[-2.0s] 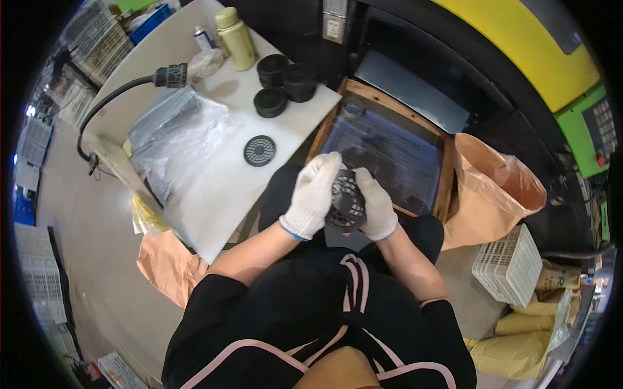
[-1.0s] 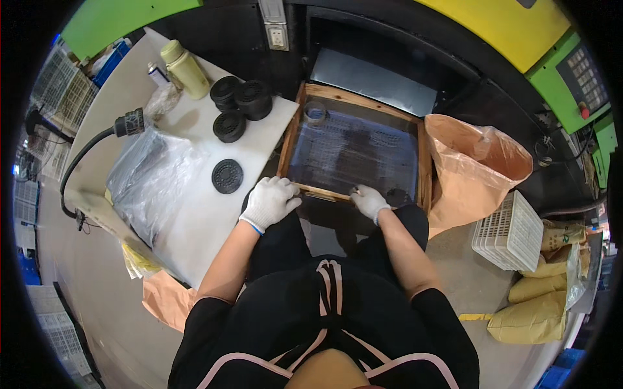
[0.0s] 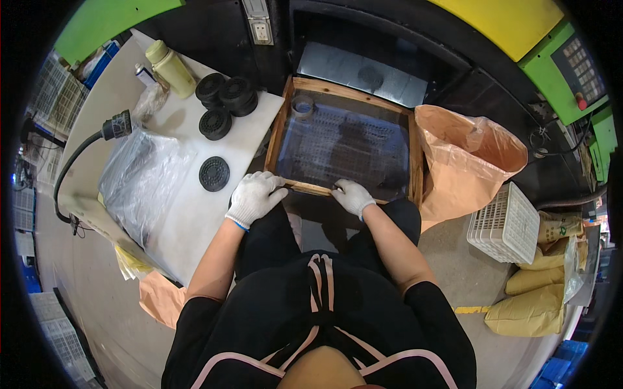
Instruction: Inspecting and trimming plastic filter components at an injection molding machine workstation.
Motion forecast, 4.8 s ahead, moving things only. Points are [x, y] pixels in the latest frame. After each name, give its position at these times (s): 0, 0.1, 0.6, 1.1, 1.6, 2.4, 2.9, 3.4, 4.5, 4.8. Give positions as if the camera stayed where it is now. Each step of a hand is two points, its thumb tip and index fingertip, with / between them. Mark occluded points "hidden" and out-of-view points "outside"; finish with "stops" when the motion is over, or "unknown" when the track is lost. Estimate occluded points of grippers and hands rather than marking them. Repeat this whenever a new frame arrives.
black perforated plastic filter disc: hidden hidden hidden [314, 150] [312, 158] [348, 178] [318, 161] [325, 213] [318, 210] [300, 181]
pink-handled trimming knife: [337, 188] [337, 187] [335, 180] [334, 171] [332, 160] [375, 159] [393, 161] [347, 183] [341, 177] [339, 177]
left hand: [285, 192]/[280, 183] [285, 192]/[280, 183] [285, 193]/[281, 184] [281, 183]/[278, 179] [288, 176]/[286, 156] [340, 179]/[341, 172] [310, 159]/[316, 148] [320, 182]/[323, 186] [319, 165]/[319, 174] [288, 157]/[294, 161]
right hand: [333, 191]/[337, 187] [333, 192]/[337, 187] [332, 188]/[337, 187] [314, 158]/[320, 138] [321, 143]/[315, 154] [360, 160]/[357, 154] [383, 157]/[388, 143] [349, 180]/[349, 177] [320, 174]/[309, 181] [310, 157]/[314, 164]

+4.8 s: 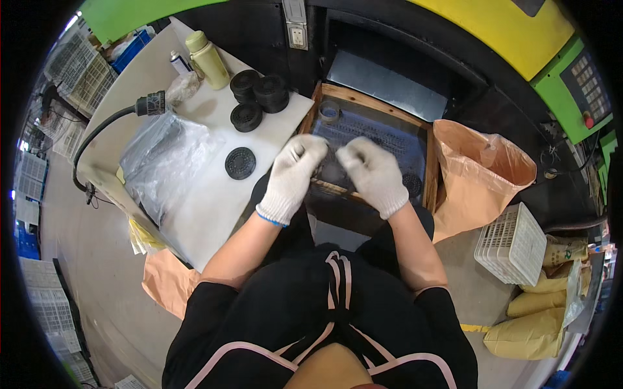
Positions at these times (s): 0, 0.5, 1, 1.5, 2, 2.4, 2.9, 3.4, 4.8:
black perforated plastic filter disc: [330, 171] [336, 195] [333, 199] [330, 193] [323, 193] [324, 185] [294, 161] [242, 159] [243, 163]
black perforated plastic filter disc: [411, 185] [411, 185] [411, 185] [411, 185] [411, 185] [411, 185] [411, 185] [404, 183] [343, 166]
pink-handled trimming knife: [365, 173] [361, 172] [363, 176] [356, 181] [349, 180] [341, 194] [334, 208] [406, 175] [390, 166]
left hand: [321, 148]/[326, 152] [326, 156]/[332, 163] [325, 156]/[332, 166] [315, 153]/[324, 161] [302, 152]/[317, 166] [311, 167]/[317, 166] [279, 143]/[280, 145] [255, 151]/[248, 139] [329, 156]/[334, 154]
right hand: [342, 149]/[343, 158] [345, 168]/[341, 174] [345, 174]/[339, 180] [346, 163]/[332, 176] [334, 164]/[322, 181] [337, 161]/[334, 166] [332, 170]/[319, 177] [397, 177]/[405, 177] [373, 163]/[366, 166]

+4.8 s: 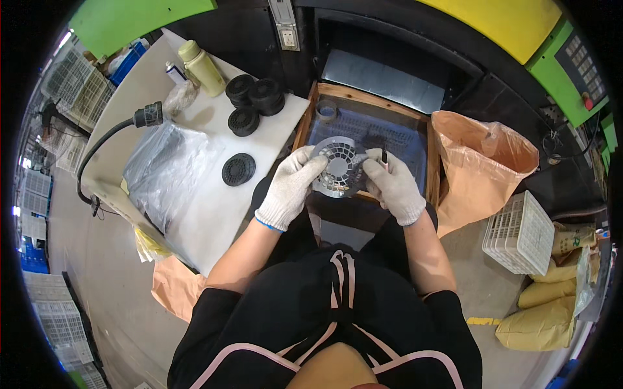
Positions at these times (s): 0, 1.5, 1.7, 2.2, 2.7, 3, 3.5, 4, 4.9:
black perforated plastic filter disc: [337, 166] [334, 165] [332, 172] [334, 203] [309, 172] [330, 188] [326, 198] stops
pink-handled trimming knife: [385, 162] [385, 166] [380, 171] [352, 177] [354, 176] [356, 176] [357, 175] [356, 174] [353, 168]
left hand: [322, 157]/[327, 155] [330, 181]/[332, 158] [324, 172]/[326, 157] [324, 175]/[326, 174] [298, 148]/[301, 150] [329, 155]/[329, 157] [323, 156]/[331, 164] [319, 155]/[326, 162] [314, 156]/[322, 161]
right hand: [367, 160]/[360, 164] [357, 162]/[358, 158] [354, 170]/[357, 160] [353, 170]/[352, 170] [366, 174]/[363, 185] [337, 165]/[340, 173] [341, 167]/[331, 179] [332, 181]/[331, 173] [336, 163]/[323, 174]

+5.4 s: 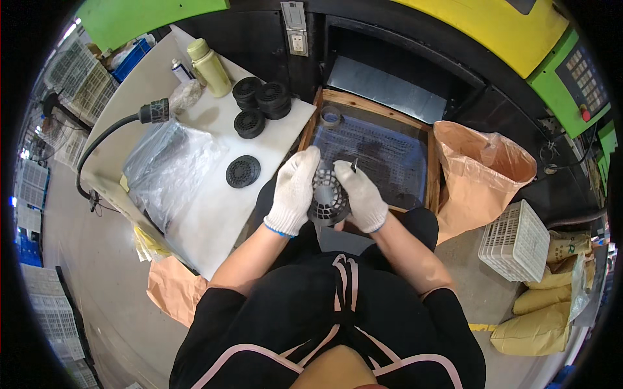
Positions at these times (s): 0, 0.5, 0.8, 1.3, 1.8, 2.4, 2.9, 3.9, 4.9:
black perforated plastic filter disc: [325, 195] [334, 173] [325, 178] [240, 165] [248, 169] stops
pink-handled trimming knife: [352, 170] [365, 157] [343, 200] [388, 208] [404, 199] hidden hidden [371, 197] [372, 197]
left hand: [312, 151]/[322, 165] [305, 159]/[314, 159] [298, 154]/[309, 155] [240, 158]/[232, 153] [246, 158]/[235, 149] [313, 182]/[305, 177] [314, 180]/[309, 176] [312, 175]/[307, 173] [312, 175]/[307, 173]
right hand: [333, 167]/[322, 180] [349, 147]/[340, 157] [345, 151]/[325, 163] [379, 178]/[373, 182] [396, 177]/[390, 178] [368, 196]/[370, 194] [367, 197]/[369, 193] [371, 202]/[370, 198] [369, 201]/[370, 198]

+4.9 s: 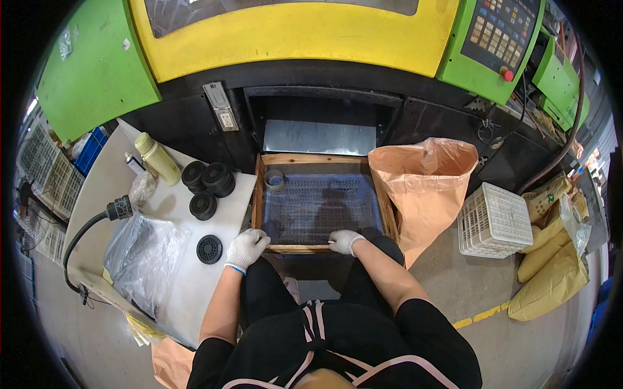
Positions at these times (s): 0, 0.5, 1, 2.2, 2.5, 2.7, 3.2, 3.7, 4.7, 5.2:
black perforated plastic filter disc: hidden hidden hidden [316, 227] [316, 231] [319, 231] [319, 228] [315, 235] [298, 247] [292, 263]
pink-handled trimming knife: [333, 241] [332, 242] [332, 240] [322, 220] [314, 212] [316, 211] [323, 214] [314, 219] [319, 224] [304, 238]
left hand: [268, 239]/[264, 238] [267, 239]/[263, 238] [267, 239]/[263, 237] [287, 253]/[281, 248] [289, 250]/[284, 245] [288, 249]/[284, 245] [300, 264]/[298, 257] [303, 257]/[299, 243] [293, 241]/[294, 234] [285, 241]/[287, 238]
right hand: [331, 246]/[332, 242] [331, 245]/[332, 242] [331, 245]/[332, 242] [312, 225]/[319, 222] [306, 215]/[307, 217] [308, 214]/[309, 218] [314, 218]/[316, 216] [307, 224]/[310, 228] [322, 223]/[321, 221] [307, 234]/[307, 233]

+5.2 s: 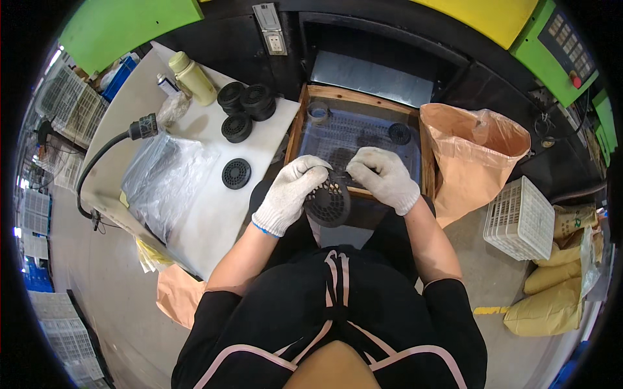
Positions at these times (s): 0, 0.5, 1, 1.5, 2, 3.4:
black perforated plastic filter disc: [327, 199] [309, 170] [330, 174] [319, 182] [323, 191] [320, 158]
pink-handled trimming knife: [347, 175] [352, 167] [357, 159] [354, 163] [351, 168] [352, 152]
left hand: [324, 174]/[328, 171] [300, 148]/[301, 148] [313, 157]/[318, 160] [309, 161]/[314, 162] [306, 158]/[316, 166] [301, 160]/[305, 157]
right hand: [351, 171]/[350, 171] [377, 145]/[368, 162] [337, 159]/[340, 166] [334, 162]/[333, 168] [333, 166]/[331, 178] [337, 147]/[335, 151]

